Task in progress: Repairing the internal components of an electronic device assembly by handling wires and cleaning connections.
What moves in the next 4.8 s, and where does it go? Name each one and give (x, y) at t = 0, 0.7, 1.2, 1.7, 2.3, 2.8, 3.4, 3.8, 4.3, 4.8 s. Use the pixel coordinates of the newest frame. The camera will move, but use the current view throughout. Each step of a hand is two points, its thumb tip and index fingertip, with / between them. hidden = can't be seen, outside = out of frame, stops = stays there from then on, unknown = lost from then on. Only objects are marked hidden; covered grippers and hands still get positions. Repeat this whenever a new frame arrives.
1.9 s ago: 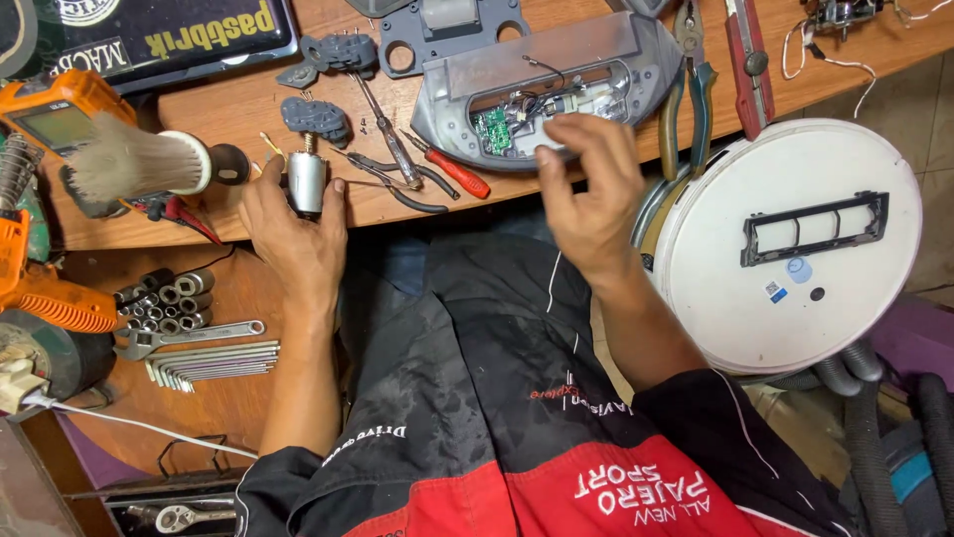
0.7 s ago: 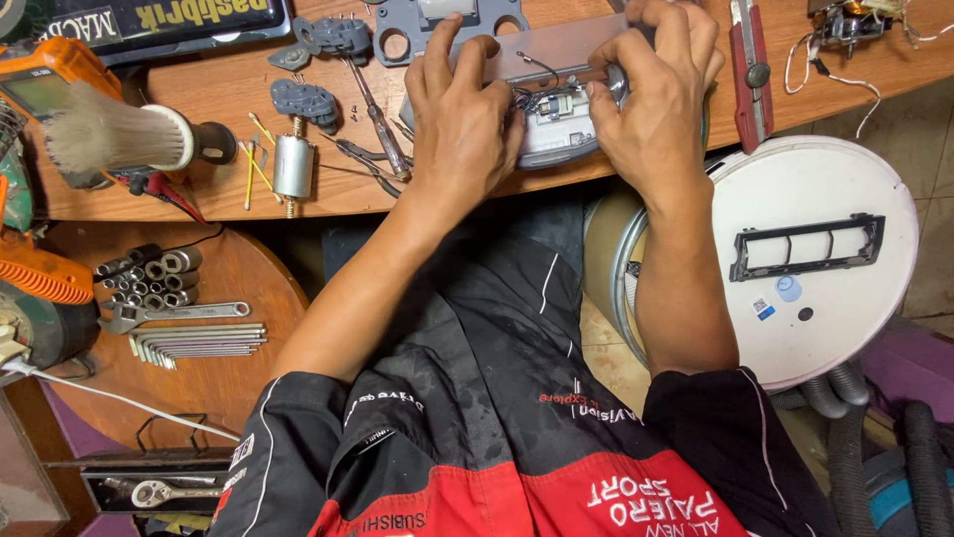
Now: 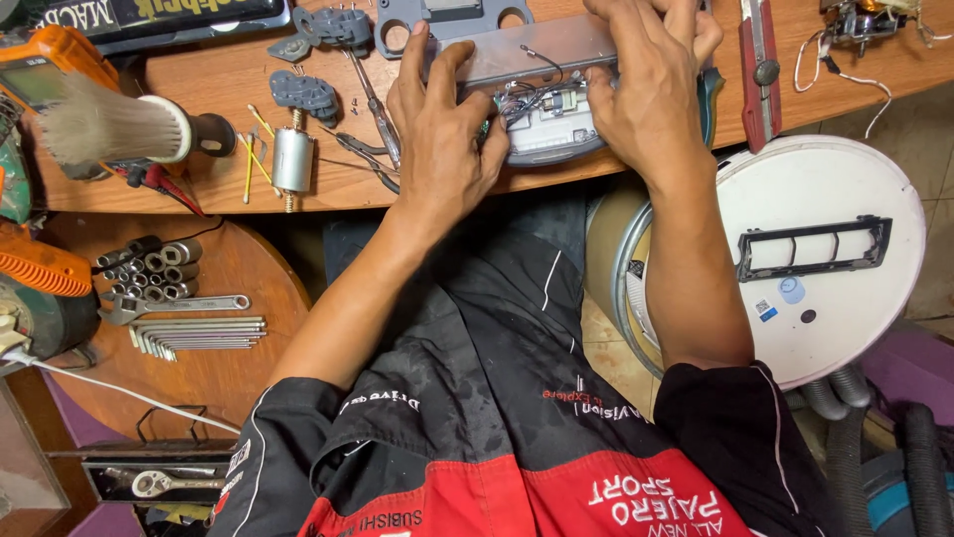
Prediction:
grey translucent plastic device housing: (546, 87) (552, 108) (549, 100) (548, 97) (547, 96) (569, 108) (568, 103) (566, 102) (561, 101) (551, 100)
thin wire with white connector: (528, 98) (528, 98) (528, 98) hidden hidden hidden (536, 122) (533, 125) (533, 124) (513, 125)
left hand: (500, 119)/(483, 111) (492, 134)/(475, 139) (487, 130)/(476, 126) (496, 138)/(477, 87) (498, 196)/(481, 23) (514, 164)/(476, 76) (506, 159)/(470, 74) (512, 161)/(473, 73) (520, 167)/(473, 73) (518, 158)/(471, 71)
right hand: (604, 77)/(587, 11) (603, 88)/(596, 48) (599, 94)/(584, 43) (519, 113)/(527, 116) (517, 113)/(528, 122) (548, 129)/(538, 132) (544, 134)/(545, 141) (550, 131)/(566, 113) (556, 131)/(572, 118) (532, 131)/(533, 122)

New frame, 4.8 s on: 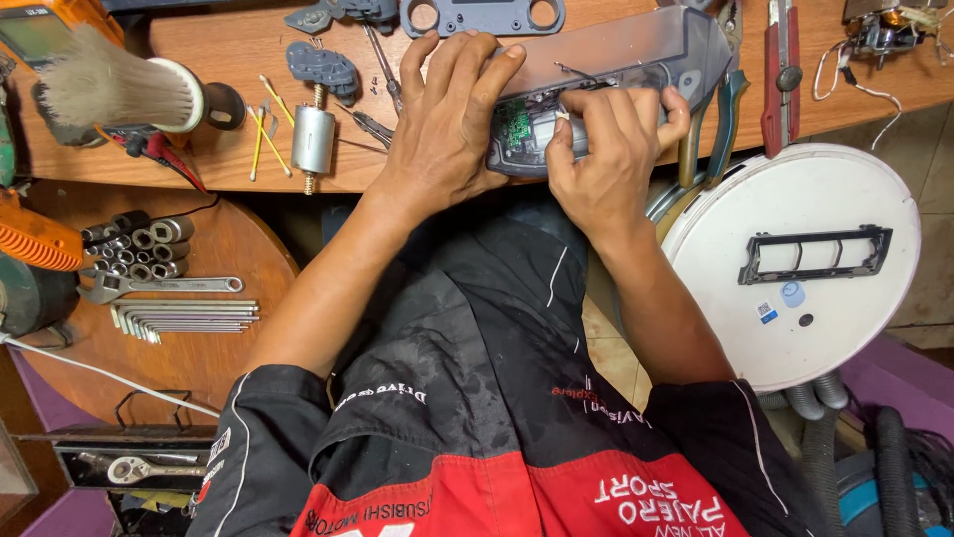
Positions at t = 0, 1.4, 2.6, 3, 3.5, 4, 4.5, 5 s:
grey translucent plastic device housing: (593, 88) (584, 87) (584, 79) (575, 75) stops
thin wire with white connector: (563, 109) (587, 96) (584, 94) (574, 83) (552, 79) (541, 86) (537, 87) (536, 93)
left hand: (548, 147)/(513, 51) (540, 149)/(516, 49) (522, 162)/(531, 38) (528, 179)/(522, 25) (549, 91)/(548, 64) (527, 89)/(512, 84) (525, 109)/(515, 95) (521, 120)/(509, 114)
right hand: (565, 119)/(565, 110) (589, 101)/(591, 108) (605, 86)/(583, 124) (587, 83)/(580, 97) (559, 73)/(565, 90) (545, 91)/(558, 84) (556, 97)/(562, 105) (560, 102)/(557, 103)

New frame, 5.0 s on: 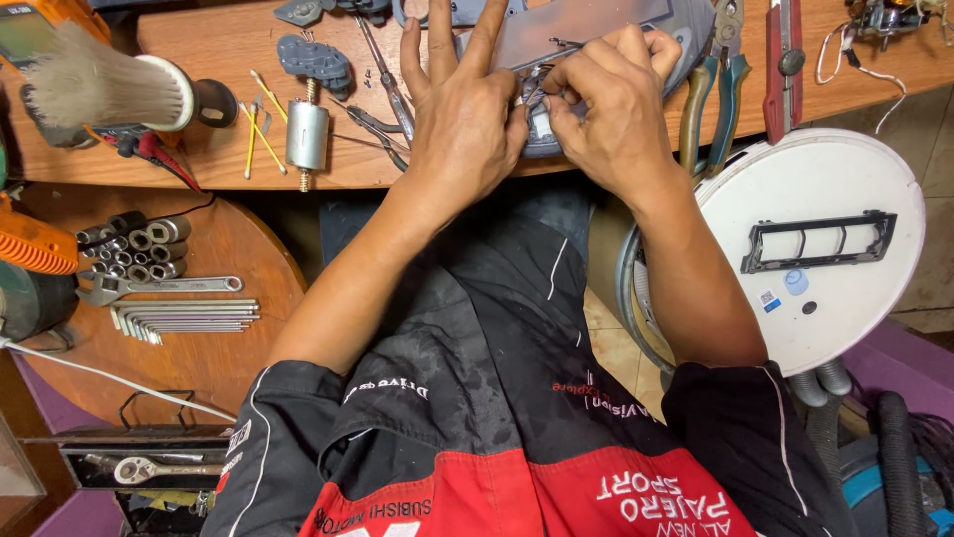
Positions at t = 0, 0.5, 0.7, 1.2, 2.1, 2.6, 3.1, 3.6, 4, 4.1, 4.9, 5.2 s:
thin wire with white connector: (534, 85) (532, 85) (533, 86) (532, 86) (552, 68) (556, 67) (589, 88) (542, 116) (556, 75) (550, 75) (572, 93) (580, 88)
left hand: (519, 112)/(506, 107) (511, 116)/(504, 110) (517, 112)/(508, 104) (516, 115)/(510, 100) (518, 106)/(506, 108) (520, 110)/(507, 104) (519, 111)/(507, 102) (533, 126)/(528, 103) (528, 115)/(515, 111) (529, 114)/(515, 111) (546, 102)/(554, 68) (568, 87)/(562, 73)
right hand: (557, 94)/(555, 95) (548, 96)/(550, 92) (552, 95)/(556, 99) (546, 97)/(551, 97) (589, 67)/(586, 68) (592, 61)/(605, 62) (612, 96)/(623, 94) (564, 131)/(546, 128) (584, 73)/(584, 64) (574, 72)/(571, 65) (584, 107)/(582, 81) (580, 98)/(589, 85)

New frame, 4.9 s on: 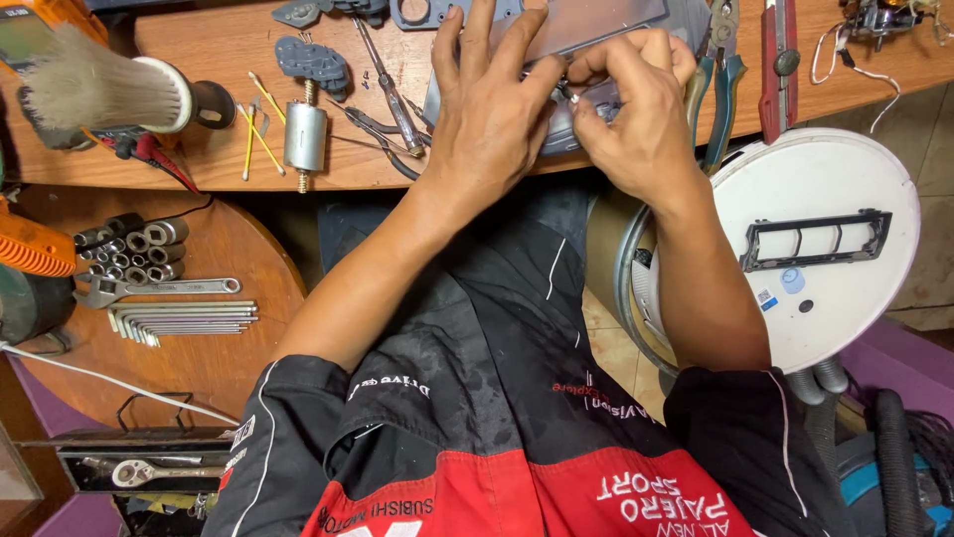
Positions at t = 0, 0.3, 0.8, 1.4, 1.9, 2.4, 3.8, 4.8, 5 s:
thin wire with white connector: (569, 92) (577, 87) (571, 83) (583, 75) (580, 82) (579, 81) (582, 83) stops
left hand: (543, 102)/(551, 68) (565, 86)/(559, 73) (567, 82)/(549, 87) stops
right hand: (581, 107)/(579, 80) (578, 98)/(586, 85) (571, 84)/(580, 87) (603, 68)/(599, 79) (584, 89)/(589, 86) (585, 86)/(587, 85) (593, 85)/(591, 91) stops

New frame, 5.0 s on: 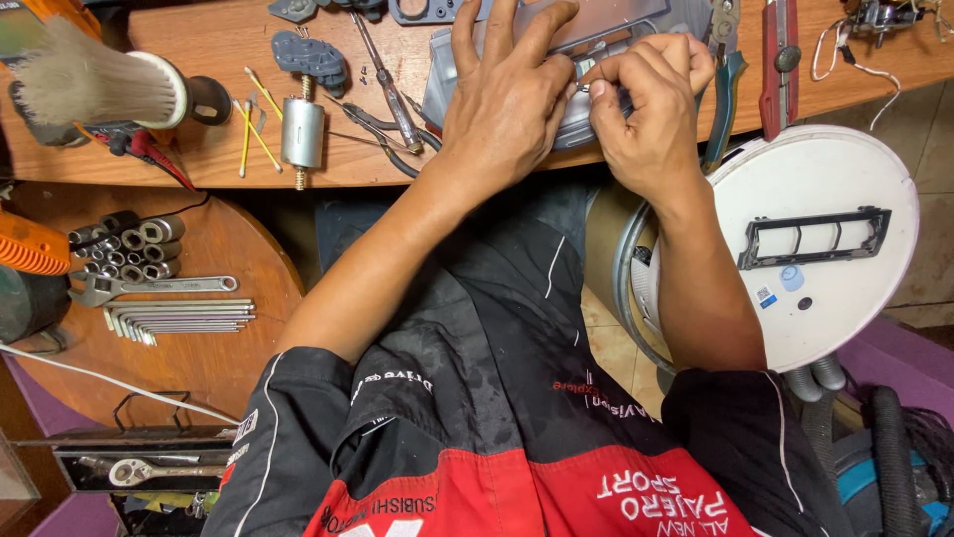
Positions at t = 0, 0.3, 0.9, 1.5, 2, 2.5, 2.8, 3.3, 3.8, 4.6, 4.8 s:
right hand: (600, 80)/(593, 91) (599, 95)/(591, 91) (579, 92)/(589, 94) (590, 97)/(600, 98) (591, 96)/(596, 93) (586, 85)/(593, 90) (581, 85)/(585, 86) (591, 90)/(596, 96) (587, 91)/(594, 92) (590, 92)/(592, 91) (586, 85)/(591, 81)

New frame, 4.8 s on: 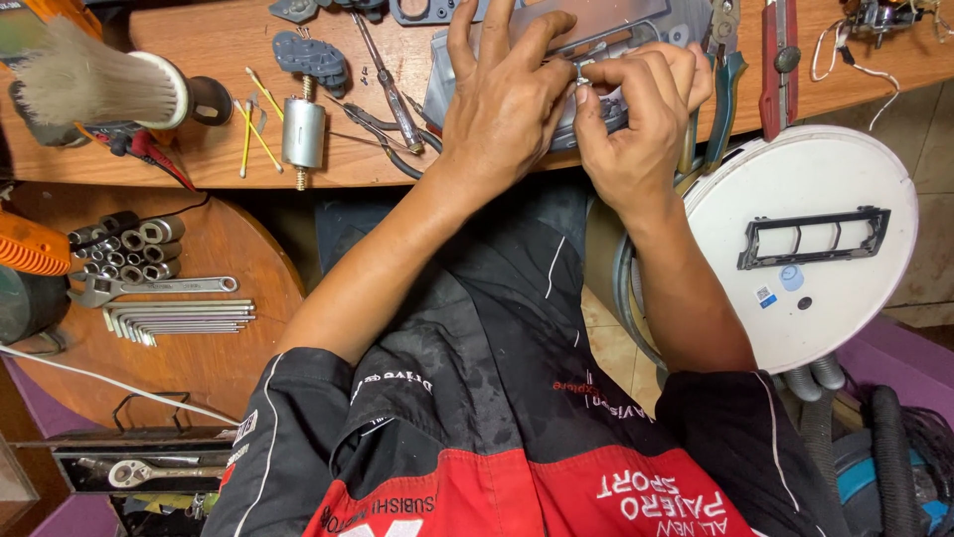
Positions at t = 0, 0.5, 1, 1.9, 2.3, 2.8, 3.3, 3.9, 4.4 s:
right hand: (585, 85)/(591, 81) (591, 80)/(596, 84) (586, 93)/(594, 88) (581, 86)/(585, 88) (584, 87)/(589, 88) (592, 93)/(591, 93) (589, 98)/(594, 95) (593, 92)/(598, 94) (589, 108)/(596, 109)

